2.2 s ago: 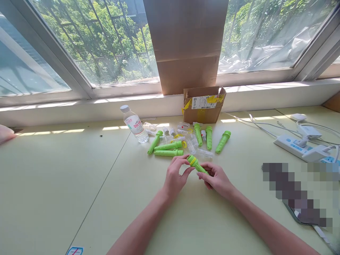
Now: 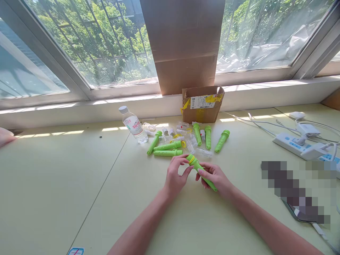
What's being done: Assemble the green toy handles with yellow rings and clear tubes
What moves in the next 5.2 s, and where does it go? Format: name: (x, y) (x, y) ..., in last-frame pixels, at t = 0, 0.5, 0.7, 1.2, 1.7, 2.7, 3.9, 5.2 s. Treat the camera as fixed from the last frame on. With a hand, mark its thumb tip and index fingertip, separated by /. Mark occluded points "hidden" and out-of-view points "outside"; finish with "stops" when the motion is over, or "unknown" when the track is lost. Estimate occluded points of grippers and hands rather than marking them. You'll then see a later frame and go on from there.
right hand: (199, 170)/(192, 165) (199, 172)/(194, 168) (198, 172)/(195, 169) (199, 170)/(196, 177) (196, 173)/(195, 173) (201, 167)/(194, 173) (198, 174)/(198, 171) (199, 169)/(196, 169)

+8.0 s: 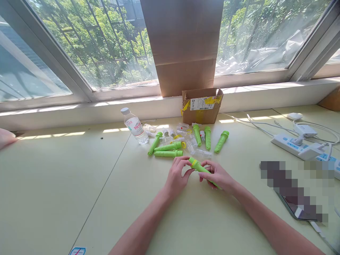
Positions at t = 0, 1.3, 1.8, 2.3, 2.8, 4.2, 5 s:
green toy handle: (204, 172) (206, 174) (207, 174) (206, 175) (204, 174) (213, 152) (214, 150)
yellow ring: (194, 164) (196, 164) (198, 163) (196, 164) (196, 162) (210, 146) (213, 144)
left hand: (192, 169)/(192, 167) (193, 170)/(193, 168) (196, 174)/(195, 170) (193, 169)/(194, 167) (193, 169)/(192, 162) (192, 168)/(189, 158) (193, 167)/(191, 157)
right hand: (199, 173)/(200, 171) (200, 174)/(199, 171) (203, 166)/(199, 174) (201, 168)/(200, 176) (202, 166)/(198, 174) (209, 158)/(211, 157) (210, 155)/(212, 154)

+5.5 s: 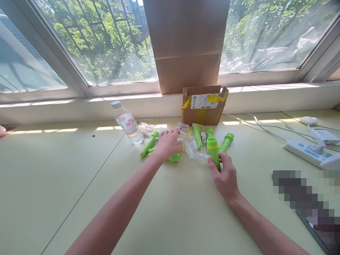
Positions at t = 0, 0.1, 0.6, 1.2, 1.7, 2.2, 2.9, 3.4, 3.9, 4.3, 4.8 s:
green toy handle: (214, 154) (214, 153) (214, 154) (213, 155) (206, 162) (204, 166) (197, 167) (196, 171) stops
yellow ring: (213, 147) (212, 146) (213, 147) (212, 147) (201, 162) (199, 167) (190, 167) stops
small white light insert: hidden hidden hidden hidden (180, 160) (186, 167) (176, 166) (175, 165) stops
left hand: (181, 141)/(180, 136) (180, 140)/(181, 137) (180, 142)/(180, 138) (179, 135)/(181, 134) (177, 168)/(180, 162) (182, 175)/(187, 169) (182, 169)/(179, 165) stops
right hand: (210, 159)/(213, 159) (210, 159)/(212, 159) (210, 160)/(213, 160) (210, 160)/(212, 159) (213, 166)/(206, 159) (212, 169)/(203, 162) (204, 170)/(197, 163) (198, 176)/(195, 168) stops

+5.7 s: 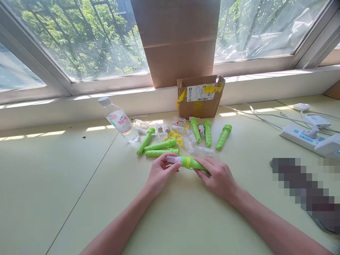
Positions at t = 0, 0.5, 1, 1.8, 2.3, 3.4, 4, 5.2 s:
green toy handle: (195, 164) (195, 163) (196, 165) (197, 165) (197, 165) (196, 166) (211, 156) (206, 159)
yellow ring: (188, 162) (188, 162) (189, 162) (189, 163) (190, 163) (189, 164) (207, 153) (199, 154)
small white light insert: (174, 159) (173, 159) (174, 160) (175, 161) (174, 161) (173, 161) (197, 141) (189, 145)
left hand: (181, 163)/(178, 157) (182, 163)/(178, 157) (182, 164)/(178, 157) (183, 165)/(178, 159) (183, 165)/(178, 159) (179, 161)/(176, 156) (185, 167)/(183, 160) (172, 125)/(170, 120)
right hand: (198, 168)/(194, 160) (198, 168)/(194, 160) (199, 169)/(195, 161) (200, 170)/(195, 162) (200, 170)/(195, 162) (202, 170)/(197, 166) (205, 161)/(213, 167) (203, 164)/(203, 160)

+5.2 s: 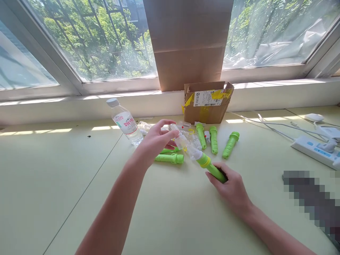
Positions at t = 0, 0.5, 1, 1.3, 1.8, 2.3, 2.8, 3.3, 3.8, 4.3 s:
green toy handle: (212, 169) (211, 174) (209, 173) (207, 177) (206, 170) (204, 165) (203, 169) (200, 171) (200, 167) (202, 151)
yellow ring: (206, 162) (202, 167) (200, 166) (195, 172) (192, 165) (189, 163) (189, 165) (186, 167) (188, 166) (192, 150)
small white light insert: (194, 152) (190, 157) (188, 159) (182, 166) (179, 159) (177, 162) (177, 163) (175, 163) hidden hidden
clear plastic tube: (180, 138) (188, 157) (186, 158) (181, 166) (179, 160) (178, 162) (177, 163) (175, 164) (177, 167) (184, 150)
left hand: (180, 131)/(177, 125) (196, 154)/(187, 158) (188, 151)/(185, 152) (180, 169)/(182, 157) (175, 164)/(178, 158) (174, 167)/(176, 162) (173, 168)/(176, 163) (170, 168)/(174, 164) (172, 178)/(169, 172) (173, 152)/(178, 152)
right hand: (209, 174)/(209, 170) (208, 179)/(209, 171) (208, 179)/(207, 173) (206, 183)/(204, 177) (210, 173)/(215, 168) (218, 163)/(214, 161) (217, 164)/(213, 163) (209, 172)/(209, 167) (211, 167)/(203, 164) (207, 151)/(212, 158)

